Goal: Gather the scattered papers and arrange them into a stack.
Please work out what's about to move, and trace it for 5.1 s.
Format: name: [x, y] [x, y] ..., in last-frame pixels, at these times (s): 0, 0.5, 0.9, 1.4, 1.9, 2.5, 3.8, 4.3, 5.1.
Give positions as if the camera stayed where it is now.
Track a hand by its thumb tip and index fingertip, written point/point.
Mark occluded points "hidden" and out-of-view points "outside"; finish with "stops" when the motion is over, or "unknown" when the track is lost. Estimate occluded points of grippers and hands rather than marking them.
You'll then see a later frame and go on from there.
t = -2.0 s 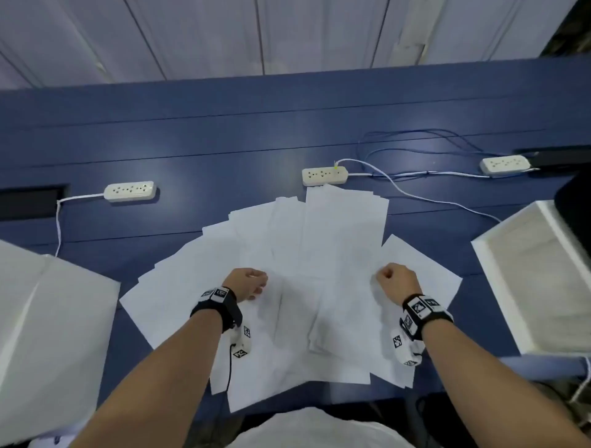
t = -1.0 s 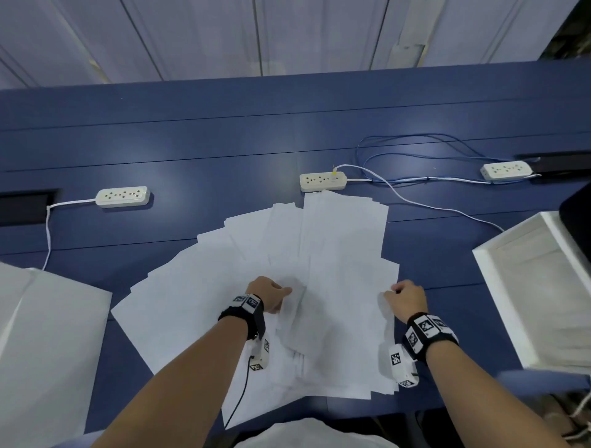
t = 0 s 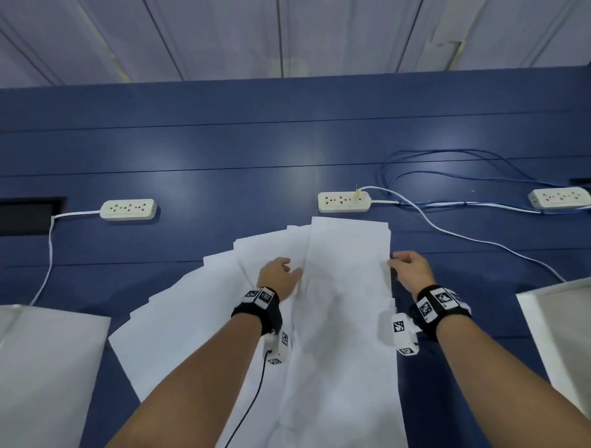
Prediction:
white paper sheets: [295, 337] [296, 338] [293, 336] [285, 344] [277, 354] [289, 357] [274, 352] [277, 346] [297, 344]
left hand: [298, 268]/[287, 263] [288, 255]/[249, 247] [277, 249]/[248, 249] [239, 272]/[230, 267] [214, 331]/[164, 337] [251, 343]/[199, 331] [244, 328]/[215, 321] [219, 318]/[196, 312] [209, 283]/[190, 286]
right hand: [388, 262]/[392, 257] [367, 269]/[370, 261] [377, 266]/[384, 260] [382, 289]/[387, 281] [385, 330]/[387, 330] [380, 350]/[394, 344] [391, 336]/[392, 337] [380, 315]/[388, 325] [370, 275]/[375, 268]

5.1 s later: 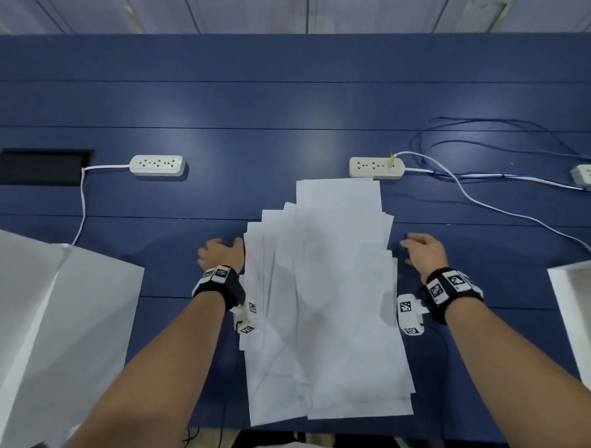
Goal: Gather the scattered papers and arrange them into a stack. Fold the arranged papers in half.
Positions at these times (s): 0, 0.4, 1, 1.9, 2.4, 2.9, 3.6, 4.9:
white paper sheets: [325, 303] [330, 301] [329, 308] [333, 300] [334, 297] [333, 295] [332, 293] [378, 182]
left hand: [240, 240]/[221, 243] [288, 237]/[272, 235] [270, 289]/[245, 288] [282, 313]/[272, 320] [302, 276]/[279, 265] [313, 278]/[269, 270] [315, 260]/[274, 256] [305, 264]/[298, 238]
right hand: [401, 242]/[405, 236] [365, 230]/[365, 223] [383, 290]/[384, 297] [374, 321]/[382, 322] [369, 281]/[369, 278] [383, 277]/[396, 269] [362, 273]/[374, 272] [398, 234]/[400, 223]

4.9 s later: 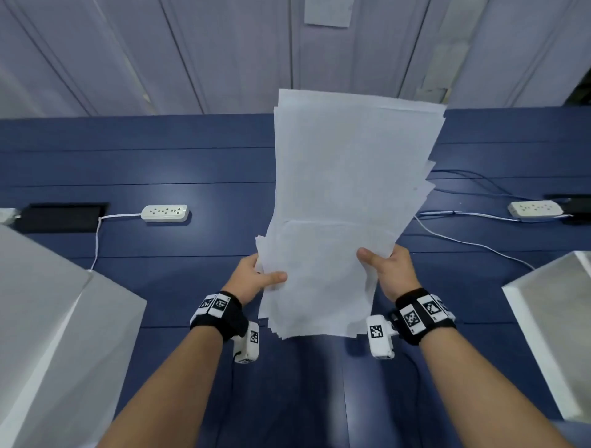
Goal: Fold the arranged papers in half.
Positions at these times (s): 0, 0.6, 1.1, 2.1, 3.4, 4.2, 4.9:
white paper sheets: [340, 211] [334, 222] [336, 188] [325, 249] [319, 271] [335, 249] [331, 270]
left hand: [287, 275]/[282, 257] [303, 261]/[294, 255] [299, 244]/[294, 242] [301, 270]/[295, 259] [307, 271]/[297, 257] [300, 243]/[294, 236] [314, 266]/[300, 253]
right hand: [360, 250]/[361, 242] [366, 245]/[367, 236] [366, 238]/[367, 230] [358, 267]/[363, 251] [315, 256]/[317, 240] [365, 249]/[371, 234] [353, 262]/[363, 250]

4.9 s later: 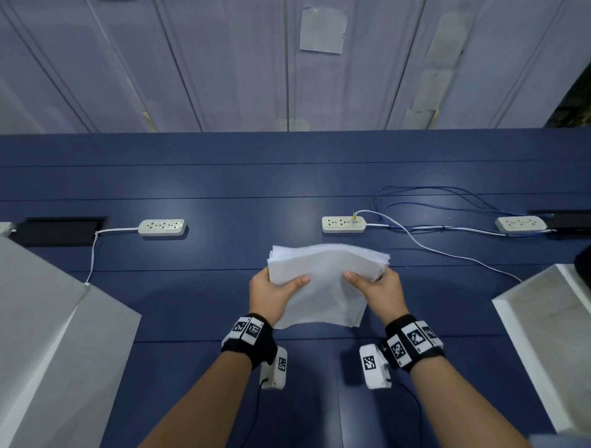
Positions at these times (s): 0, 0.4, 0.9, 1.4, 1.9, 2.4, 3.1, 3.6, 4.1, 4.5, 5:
white paper sheets: [325, 283] [325, 289] [327, 290] [332, 284] [311, 246] [326, 279] [325, 298] [325, 301] [328, 302] [329, 292] [325, 295]
left hand: [309, 279]/[295, 267] [290, 248]/[288, 260] [310, 289]/[296, 270] [308, 282]/[302, 277] [275, 264]/[264, 250] [283, 290]/[278, 281] [291, 300]/[279, 287] [273, 278]/[272, 286] [292, 306]/[284, 292] [288, 289]/[281, 283] [285, 284]/[279, 280]
right hand: [346, 275]/[355, 264] [357, 248]/[363, 261] [359, 261]/[363, 259] [349, 289]/[354, 276] [360, 266]/[366, 247] [363, 286]/[369, 275] [362, 296]/[372, 284] [376, 271]/[383, 282] [374, 284]/[380, 276] [370, 294]/[378, 287] [379, 267]/[381, 279]

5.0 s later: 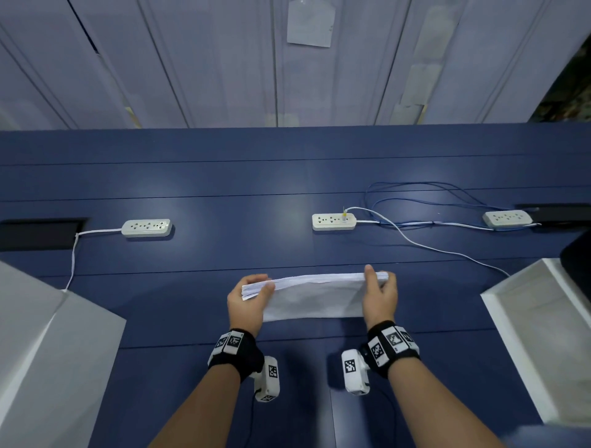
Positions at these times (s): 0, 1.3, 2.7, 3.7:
white paper sheets: [316, 296] [322, 273] [316, 361] [316, 360]
left hand: [275, 285]/[268, 281] [305, 277]/[293, 265] [282, 351]/[277, 362] [274, 351]/[274, 354]
right hand: [369, 265]/[372, 277] [342, 282]/[345, 274] [351, 352]/[358, 361] [358, 356]/[360, 359]

